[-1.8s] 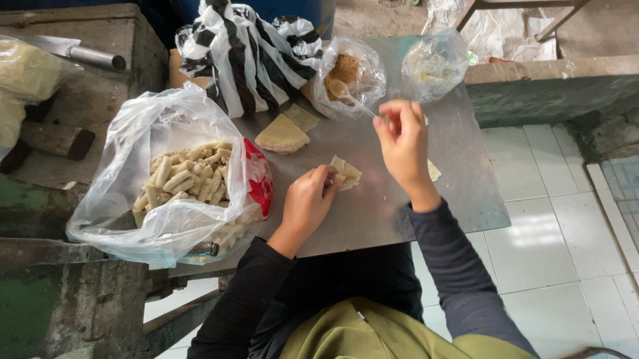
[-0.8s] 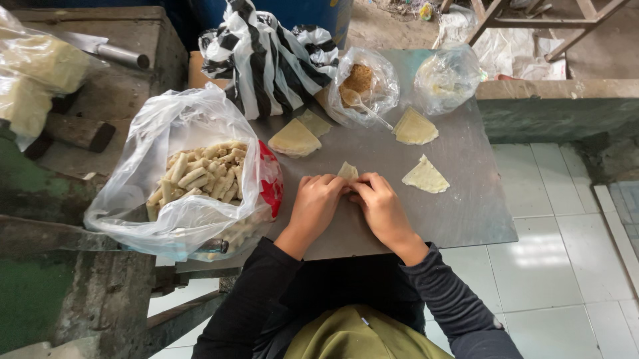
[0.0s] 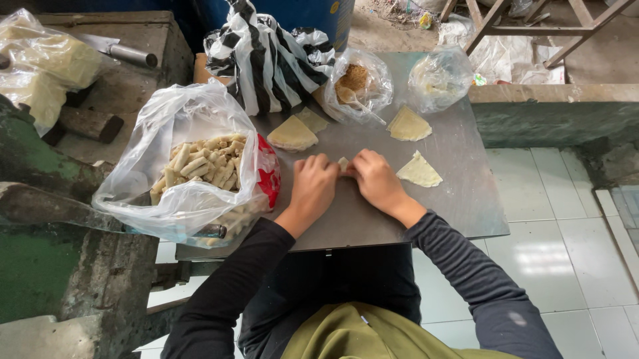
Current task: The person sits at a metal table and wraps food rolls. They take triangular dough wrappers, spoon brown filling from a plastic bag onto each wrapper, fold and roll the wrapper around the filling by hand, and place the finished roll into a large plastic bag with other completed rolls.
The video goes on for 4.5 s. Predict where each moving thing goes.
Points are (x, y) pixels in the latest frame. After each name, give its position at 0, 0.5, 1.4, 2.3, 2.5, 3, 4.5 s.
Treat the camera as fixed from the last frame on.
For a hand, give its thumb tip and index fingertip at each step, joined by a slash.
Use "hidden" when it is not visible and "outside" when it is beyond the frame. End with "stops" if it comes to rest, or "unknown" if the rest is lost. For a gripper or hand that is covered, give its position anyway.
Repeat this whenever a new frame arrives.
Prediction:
small clear plastic spoon: (361, 107) (361, 107) (361, 107) (361, 107) (359, 91) (357, 87) (370, 85)
triangular dough wrapper: (345, 167) (344, 166) (346, 151) hidden hidden hidden hidden
triangular dough wrapper: (419, 172) (419, 172) (415, 171) (357, 170) (357, 170) (357, 169) (355, 179)
left hand: (336, 173)/(336, 170) (338, 168)/(336, 167) (345, 151)/(343, 153) (309, 169)/(299, 170) (346, 183)/(328, 174) (338, 171)/(337, 161) (336, 175)/(337, 170)
right hand: (350, 170)/(351, 168) (350, 168)/(353, 165) (406, 184)/(413, 174) (367, 121)/(378, 104) (371, 87)/(368, 84) (377, 73)/(366, 74) (386, 95)/(379, 82)

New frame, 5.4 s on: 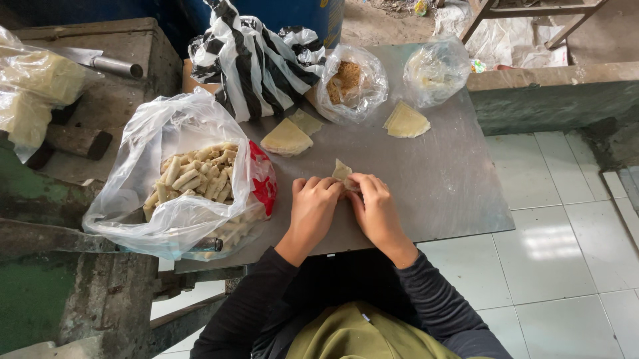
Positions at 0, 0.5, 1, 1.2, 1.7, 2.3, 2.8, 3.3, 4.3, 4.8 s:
triangular dough wrapper: (343, 177) (345, 180) (342, 173) (343, 173) (341, 164) (339, 152) hidden hidden hidden hidden
triangular dough wrapper: (406, 122) (406, 122) (406, 122) (406, 122) (406, 122) (406, 122) (406, 122) (406, 122) (415, 117) (456, 109)
left hand: (335, 195)/(340, 189) (336, 180)/(336, 174) (336, 178)/(332, 173) (339, 184)/(336, 179) (322, 137)/(319, 127) (328, 152)/(332, 149) (261, 146)/(255, 152) (304, 161)/(307, 153) (401, 113)/(389, 114) (399, 107)/(394, 102)
right hand: (351, 191)/(351, 176) (351, 177)/(351, 173) (349, 174)/(356, 170) (354, 182)/(354, 175) (345, 142)/(351, 132) (409, 128)/(407, 120) (367, 163)/(337, 158) (435, 132)/(412, 118) (418, 113)/(420, 111) (465, 99)/(465, 96)

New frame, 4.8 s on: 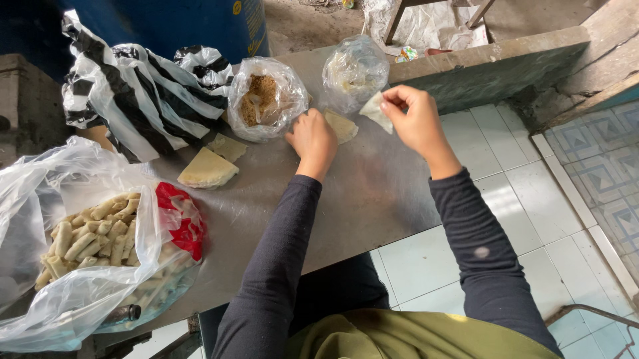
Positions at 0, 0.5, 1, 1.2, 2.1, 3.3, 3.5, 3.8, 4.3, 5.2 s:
small clear plastic spoon: (261, 117) (261, 117) (261, 117) (261, 117) (261, 117) (261, 117) (261, 117) (261, 117) (261, 117) (280, 87)
triangular dough wrapper: (377, 112) (369, 161) stops
triangular dough wrapper: (340, 127) (334, 134) (276, 202) (263, 210) (262, 214) (262, 214) (262, 214) (262, 210) stops
torn dough wrapper piece: (228, 148) (228, 148) (228, 148) (228, 148) (246, 157) (259, 210) (258, 209) stops
left hand: (320, 118)/(315, 114) (323, 115)/(320, 114) (258, 205)/(257, 191) (248, 216)/(243, 198) (223, 231)/(217, 220) (244, 213)/(242, 211) (244, 209)/(244, 205) (243, 211)/(240, 211) (240, 213)/(237, 208) (245, 224)/(235, 225)
right hand: (380, 104)/(380, 101) (324, 140)/(331, 121) (261, 154)/(261, 152) (242, 148)/(239, 139) (255, 156)/(258, 152) (254, 204)/(250, 202) (258, 197)/(256, 194) (263, 198)/(262, 192) (265, 129)/(254, 111) (305, 65)/(295, 72)

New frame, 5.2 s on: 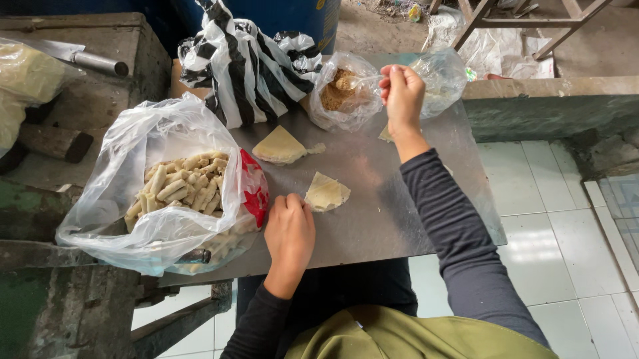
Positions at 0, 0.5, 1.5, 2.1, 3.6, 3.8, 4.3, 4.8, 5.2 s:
small clear plastic spoon: (363, 84) (342, 179) (375, 124) hidden hidden hidden hidden hidden hidden
triangular dough wrapper: (326, 193) (326, 193) (330, 194) (329, 192) (324, 190) (322, 188) (321, 187) (319, 183) (321, 181)
left hand: (307, 205)/(298, 204) (306, 204)/(299, 206) (311, 203)/(310, 189) (321, 203)/(314, 195) (316, 190)/(315, 184) (318, 199)/(316, 197) (320, 197)/(317, 191) (319, 191)/(313, 184) (310, 179)/(304, 174)
right hand: (393, 67)/(382, 73) (369, 162)/(359, 167) (411, 133)/(402, 132) (346, 193)/(350, 186) (330, 180)/(322, 178) (332, 196)/(333, 190) (333, 190)/(331, 186) (329, 189)/(331, 182) (326, 176)/(331, 165)

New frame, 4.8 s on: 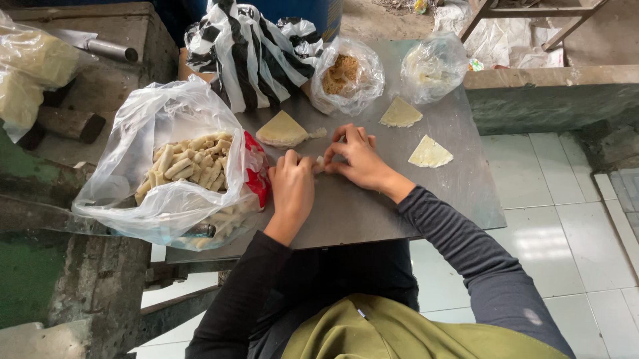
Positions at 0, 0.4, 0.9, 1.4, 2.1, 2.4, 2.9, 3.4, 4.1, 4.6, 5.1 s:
small clear plastic spoon: hidden hidden hidden hidden hidden (354, 88) (348, 70) (369, 108) (362, 172) (378, 101) (347, 83)
triangular dough wrapper: (319, 166) (322, 163) (317, 149) (169, 153) hidden hidden hidden hidden hidden hidden hidden
triangular dough wrapper: (400, 114) (400, 114) (400, 114) (395, 112) (349, 157) stops
left hand: (319, 172)/(313, 165) (311, 161)/(305, 156) (315, 150)/(312, 146) (169, 161)/(159, 159) (326, 182)/(318, 172) (341, 167)/(329, 159) (336, 164)/(329, 154) (333, 167)/(328, 156) (333, 162)/(328, 153) (335, 165)/(333, 153) (340, 165)/(337, 156)
right hand: (330, 171)/(331, 165) (327, 159)/(331, 148) (410, 166)/(418, 150) (392, 122)/(394, 119) (362, 146)/(349, 135) (341, 89)/(349, 76) (357, 49)/(351, 55) (410, 100)/(398, 102) (388, 187)/(373, 180) (411, 109)/(400, 101) (452, 140)/(451, 135)

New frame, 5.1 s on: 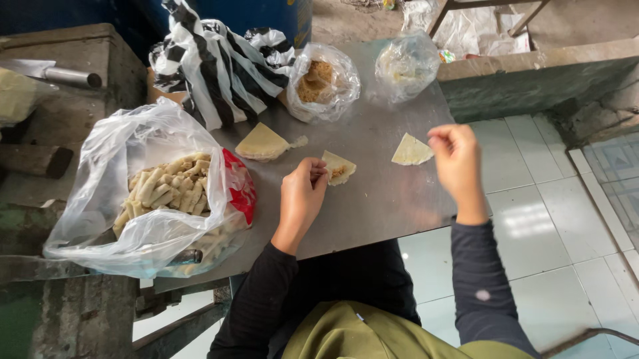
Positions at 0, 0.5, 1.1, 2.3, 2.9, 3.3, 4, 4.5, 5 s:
small clear plastic spoon: (321, 92) (321, 92) (321, 92) (321, 92) (321, 92) (321, 92) (321, 92) (321, 92) (313, 69)
triangular dough wrapper: (411, 151) (411, 151) (411, 151) (411, 151) (411, 151) (411, 151) (402, 147) (341, 162) (342, 160)
triangular dough wrapper: (337, 169) (337, 167) (333, 167) (331, 160) (329, 161) (328, 154) (304, 132) hidden hidden
left hand: (326, 173)/(322, 164) (332, 177)/(331, 174) (325, 185)/(328, 182) (328, 168)/(322, 167) (323, 163)/(320, 160) (320, 147)/(311, 139) (307, 130)/(295, 132) (239, 165)/(221, 160) (330, 169)/(321, 166)
right hand: (433, 137)/(431, 132) (355, 166)/(356, 161) (348, 172)/(349, 159) (337, 165)/(342, 161) (334, 156)/(339, 151) (331, 145)/(336, 134) (400, 151)/(404, 149) (338, 100)/(350, 87) (310, 53)/(314, 52)

